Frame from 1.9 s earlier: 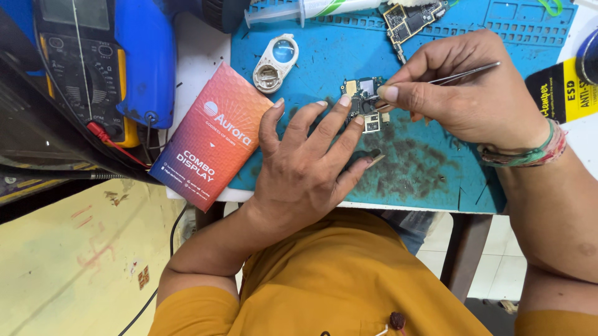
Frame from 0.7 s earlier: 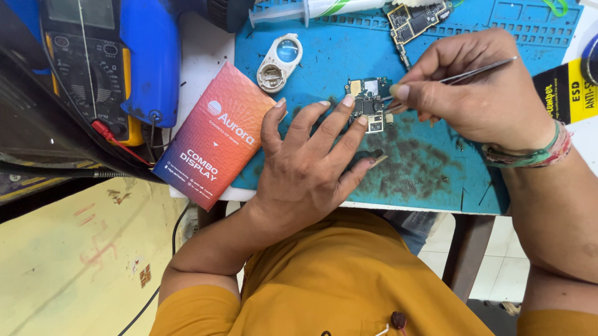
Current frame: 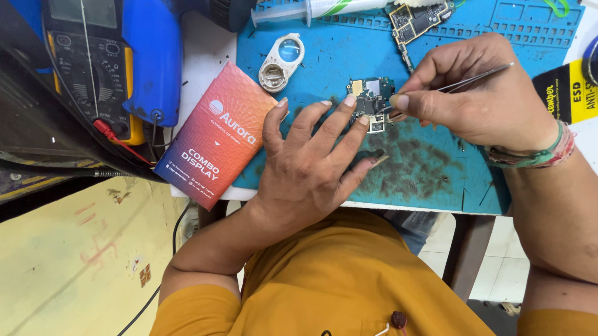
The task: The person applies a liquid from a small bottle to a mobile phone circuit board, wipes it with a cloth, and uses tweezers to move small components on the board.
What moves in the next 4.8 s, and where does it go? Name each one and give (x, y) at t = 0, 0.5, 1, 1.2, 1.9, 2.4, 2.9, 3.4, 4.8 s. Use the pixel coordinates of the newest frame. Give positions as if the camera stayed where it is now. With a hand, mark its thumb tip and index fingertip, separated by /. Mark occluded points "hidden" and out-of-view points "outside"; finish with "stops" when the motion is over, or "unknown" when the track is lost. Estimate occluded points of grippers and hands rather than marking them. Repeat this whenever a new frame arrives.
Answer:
metal tweezers: (449, 88) (444, 89) (444, 90) (437, 92) (439, 92) (445, 83) (440, 96) (440, 95) (443, 88)
right hand: (402, 101)/(403, 101) (398, 103)/(399, 103) (398, 103)/(398, 103) (394, 107)/(394, 106) (392, 108)/(392, 105) (399, 94)/(400, 86) (398, 108)/(399, 102) (399, 107)/(399, 101) (396, 96)/(399, 90)

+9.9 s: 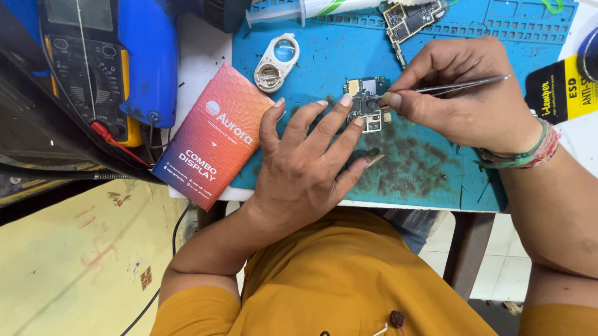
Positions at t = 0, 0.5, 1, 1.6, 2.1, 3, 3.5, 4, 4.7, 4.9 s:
metal tweezers: (441, 89) (445, 84) (522, 28) hidden hidden (461, 19) stops
small stained yellowish cloth: (410, 2) (410, 2) hidden hidden (439, 4) (371, 74) (379, 69) (368, 68) stops
right hand: (397, 100)/(401, 94) (398, 91)/(403, 89) (483, 45)/(491, 28) (411, 50)/(417, 20) (457, 26)/outside (374, 87)/(375, 78) (370, 89)/(378, 83) (374, 80)/(383, 73) (370, 86)/(378, 77) (372, 89)/(379, 83)

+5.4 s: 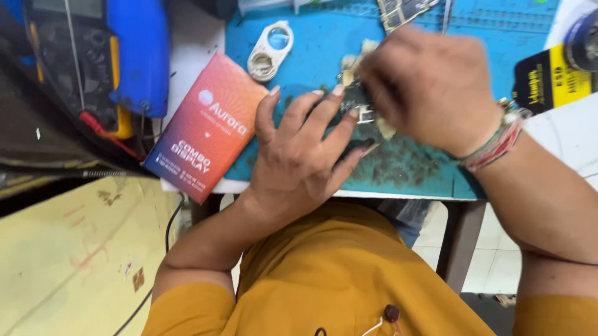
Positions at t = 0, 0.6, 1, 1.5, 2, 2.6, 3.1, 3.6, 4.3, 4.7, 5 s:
small green phone circuit board: (356, 96) (352, 99) (362, 92) (360, 91) (362, 85) (358, 91) (354, 85) (354, 86) (355, 89) (362, 94) (364, 103)
small stained yellowish cloth: (357, 63) (349, 76) (447, 46) (373, 89) (354, 103) (350, 90) (347, 103) (348, 100) (369, 93) (369, 63) (385, 97)
left hand: (361, 154)/(351, 117) (358, 150)/(348, 112) (361, 149)/(351, 111) (362, 152)/(352, 112) (362, 151)/(352, 115) (359, 151)/(347, 117) (358, 150)/(347, 118) (361, 145)/(350, 116) (359, 145)/(349, 109) (360, 149)/(348, 110) (358, 148)/(343, 101)
right hand: (362, 80)/(371, 74) (357, 79)/(367, 75) (477, 18)/(482, 33) (381, 105)/(373, 96) (384, 109)/(364, 98) (382, 109)/(352, 94) (383, 111)/(353, 95) (370, 99)/(348, 87) (390, 91)/(375, 79) (379, 85)/(383, 71) (395, 97)/(394, 86)

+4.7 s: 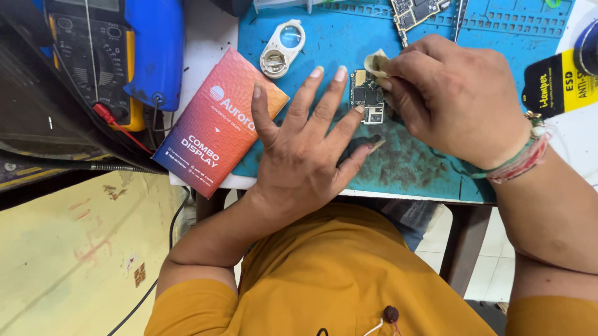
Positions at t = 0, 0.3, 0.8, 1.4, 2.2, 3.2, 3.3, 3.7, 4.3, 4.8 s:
small green phone circuit board: (369, 95) (371, 105) (368, 115) (365, 103) (365, 113) (363, 108) (371, 108) (370, 107) (371, 115) (369, 107)
small stained yellowish cloth: (377, 65) (392, 98) (355, 92) (368, 110) (364, 88) (357, 63) (390, 33) (364, 61) (373, 84) hidden
right hand: (387, 87)/(391, 74) (403, 99)/(402, 89) (373, 105)/(366, 94) (381, 113)/(374, 106) (372, 93)/(376, 89) (373, 69)/(382, 67) (396, 35)/(409, 35) (374, 73)/(386, 76) (381, 89)/(392, 88) (462, 24)/(476, 20)

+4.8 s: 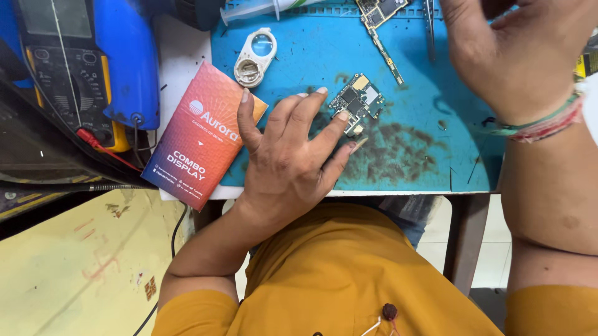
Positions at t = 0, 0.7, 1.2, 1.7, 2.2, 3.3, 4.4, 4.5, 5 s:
metal tweezers: (429, 24) (454, 12) (450, 27) (399, 70) (422, 60) (406, 78) (399, 83) stops
left hand: (349, 149)/(343, 117) (353, 153)/(343, 116) (353, 153)/(351, 119) (355, 151)/(351, 117) (355, 157)/(352, 124) stops
right hand: (444, 10)/(458, 5) (432, 20)/(453, 12) (429, 20)/(445, 2) (384, 64)/(387, 46) (388, 64)/(396, 57) (379, 83)/(382, 76) (375, 93)/(376, 82) stops

